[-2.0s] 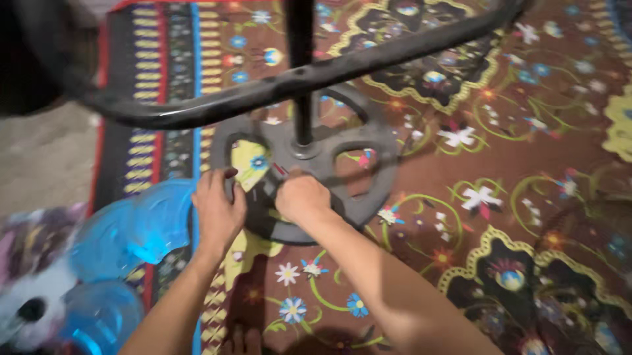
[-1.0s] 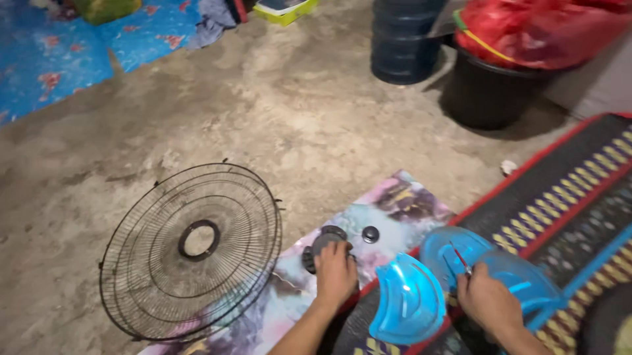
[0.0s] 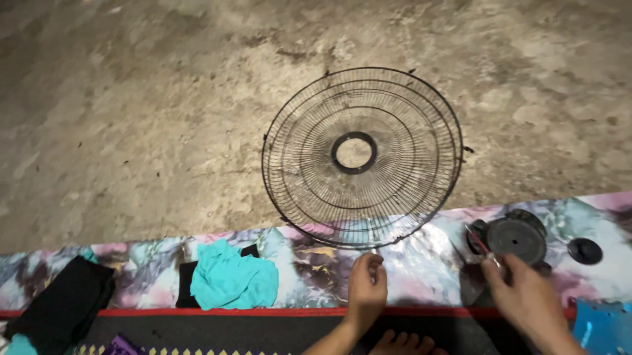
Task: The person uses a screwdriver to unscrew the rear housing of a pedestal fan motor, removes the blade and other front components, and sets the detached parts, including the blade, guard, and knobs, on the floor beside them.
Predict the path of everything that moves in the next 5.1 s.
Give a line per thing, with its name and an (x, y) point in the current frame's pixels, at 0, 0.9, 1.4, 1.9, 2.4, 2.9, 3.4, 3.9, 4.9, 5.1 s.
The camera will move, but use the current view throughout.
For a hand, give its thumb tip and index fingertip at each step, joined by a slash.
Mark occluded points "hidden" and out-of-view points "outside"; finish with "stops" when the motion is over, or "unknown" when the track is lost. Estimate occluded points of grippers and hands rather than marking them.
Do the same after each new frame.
small red-handled screwdriver: (481, 245) (478, 255) (476, 253) (475, 253) (550, 272) outside outside outside outside hidden
black wire fan guard with center hole: (360, 156) (362, 145) (361, 144) (357, 128) (348, 117) stops
black round fan blade hub: (513, 242) (513, 242) (513, 242) (513, 242) (513, 242) (539, 235) (529, 215) (583, 185) outside outside
left hand: (382, 268)/(379, 260) (360, 220)/(364, 223) (357, 222)/(357, 219) (335, 194)/(341, 198) (413, 227)/(404, 213) (511, 253)/(531, 212) (522, 243)/(531, 194) (598, 194)/(584, 158) outside outside
right hand: (487, 265)/(500, 260) (485, 271)/(494, 279) (483, 269)/(488, 269) (480, 266)/(483, 270) (544, 274)/(553, 279) outside outside outside outside unknown

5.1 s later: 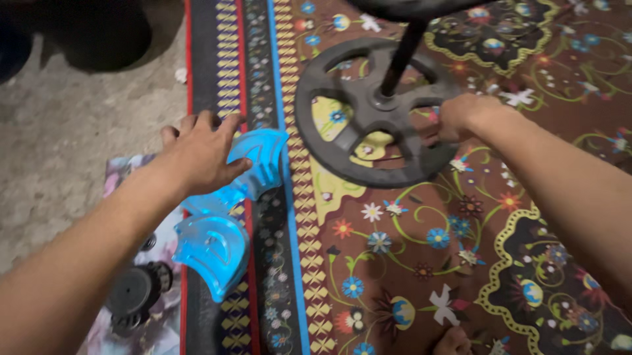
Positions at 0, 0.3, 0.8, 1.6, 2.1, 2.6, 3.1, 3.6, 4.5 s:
small red-handled screwdriver: (431, 128) hidden hidden hidden (416, 65) (414, 67) (374, 97) (336, 125) (301, 189)
black pedestal fan stand with motor: (400, 59) (400, 59) (400, 59) outside outside outside outside stops
left hand: (250, 166)/(241, 120) (318, 143)/(314, 105) (295, 178)/(288, 155) (334, 5)/(381, 21) outside/(366, 6) outside outside/(338, 8) (214, 135)/(208, 134) (192, 207)/(189, 201)
right hand: (429, 145)/(451, 127) (474, 127)/(482, 117) (452, 135)/(442, 125) (429, 86)/(438, 77) (424, 88)/(426, 89) (424, 87)/(424, 86) (403, 101)/(406, 96) (351, 139)/(357, 132) (318, 198)/(323, 190)

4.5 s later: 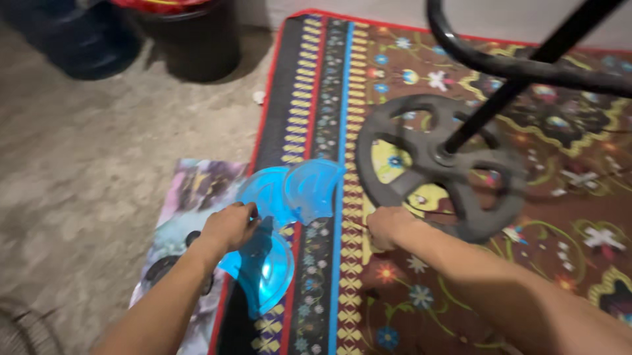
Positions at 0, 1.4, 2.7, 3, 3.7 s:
small red-handled screwdriver: (359, 226) (483, 253) (405, 229) (398, 241) (381, 147)
left hand: (257, 220)/(254, 214) (408, 240)/(408, 224) (338, 223)/(338, 207) unknown
right hand: (376, 238)/(380, 232) (497, 287)/(495, 282) (405, 242)/(406, 238) (399, 252)/(402, 248) (397, 168)/(397, 157)

